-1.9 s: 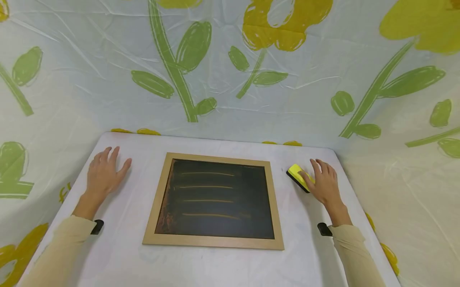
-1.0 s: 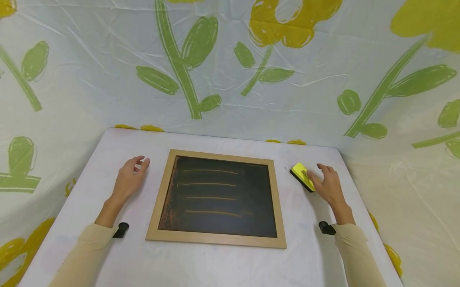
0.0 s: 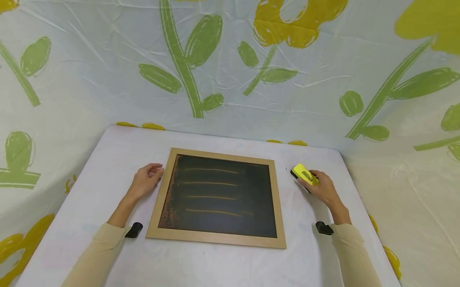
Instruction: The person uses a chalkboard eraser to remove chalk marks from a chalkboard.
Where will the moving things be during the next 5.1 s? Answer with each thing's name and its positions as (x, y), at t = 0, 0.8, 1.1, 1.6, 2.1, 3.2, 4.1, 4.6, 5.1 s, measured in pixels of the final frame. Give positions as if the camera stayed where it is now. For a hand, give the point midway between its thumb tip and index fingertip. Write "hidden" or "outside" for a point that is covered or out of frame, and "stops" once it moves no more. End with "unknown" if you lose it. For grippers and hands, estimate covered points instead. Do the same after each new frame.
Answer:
yellow chalkboard eraser: (304, 177) (303, 174) (300, 172) (294, 170) (284, 169) (259, 174) (250, 174) (245, 173) (239, 173)
right hand: (313, 177) (312, 174) (309, 173) (302, 170) (291, 171) (264, 174) (254, 175) (249, 174) (244, 173)

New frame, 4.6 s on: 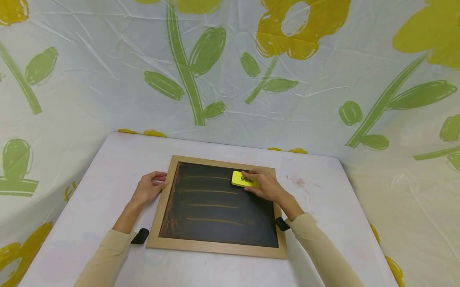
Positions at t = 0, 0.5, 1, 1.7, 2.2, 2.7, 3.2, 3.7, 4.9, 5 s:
yellow chalkboard eraser: (246, 180) (240, 179) (233, 178) (223, 177) (214, 176) (204, 176) (196, 175) (201, 175) (227, 177) (230, 178)
right hand: (250, 181) (245, 180) (238, 179) (227, 178) (219, 177) (209, 177) (201, 176) (207, 176) (233, 178) (235, 179)

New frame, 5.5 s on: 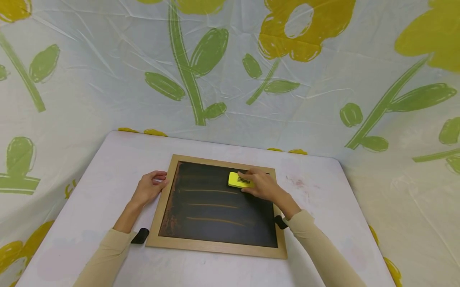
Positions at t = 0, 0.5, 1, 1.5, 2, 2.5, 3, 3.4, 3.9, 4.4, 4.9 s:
yellow chalkboard eraser: (242, 181) (247, 182) (253, 187) (256, 194) (254, 196) (251, 195) (247, 194) (241, 193) (234, 192) (225, 191) (217, 190)
right hand: (247, 182) (252, 184) (258, 189) (262, 196) (258, 198) (255, 197) (252, 196) (247, 194) (239, 193) (230, 193) (222, 192)

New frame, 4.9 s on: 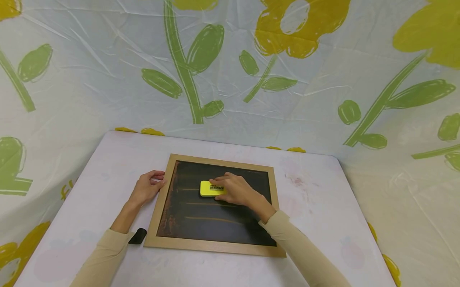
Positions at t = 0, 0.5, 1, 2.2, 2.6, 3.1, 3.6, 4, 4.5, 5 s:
yellow chalkboard eraser: (215, 189) (205, 189) (193, 189) (206, 189) (216, 190) (227, 190) (238, 192) (247, 194) (251, 197) (255, 204)
right hand: (220, 190) (210, 190) (199, 189) (211, 189) (221, 190) (233, 192) (244, 194) (252, 195) (256, 199) (260, 207)

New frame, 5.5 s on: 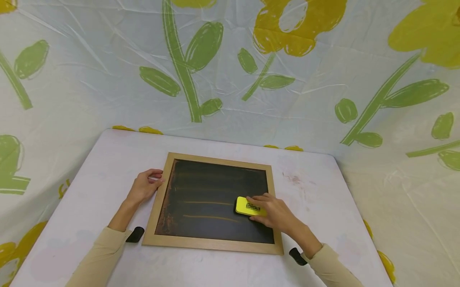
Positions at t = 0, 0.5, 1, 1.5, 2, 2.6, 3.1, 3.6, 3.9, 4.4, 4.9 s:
yellow chalkboard eraser: (251, 207) (246, 207) (239, 205) (232, 204) (224, 204) (211, 201) (202, 201) (192, 201) (191, 201) (194, 202) (204, 202)
right hand: (256, 209) (250, 209) (244, 207) (237, 207) (229, 205) (216, 203) (207, 203) (197, 203) (196, 203) (199, 203) (210, 202)

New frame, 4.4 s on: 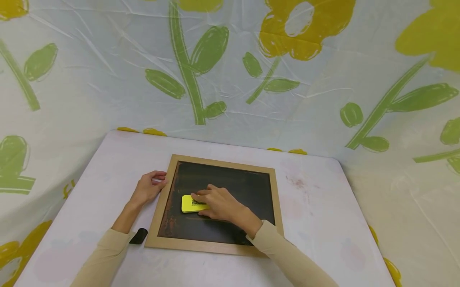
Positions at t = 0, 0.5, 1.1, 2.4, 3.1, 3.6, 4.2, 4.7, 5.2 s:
yellow chalkboard eraser: (197, 204) (208, 204) (221, 205) (250, 209) (262, 220) (268, 228) (263, 229) (254, 226) (247, 224)
right hand: (202, 205) (213, 205) (227, 206) (256, 211) (267, 222) (272, 230) (268, 231) (259, 229) (251, 226)

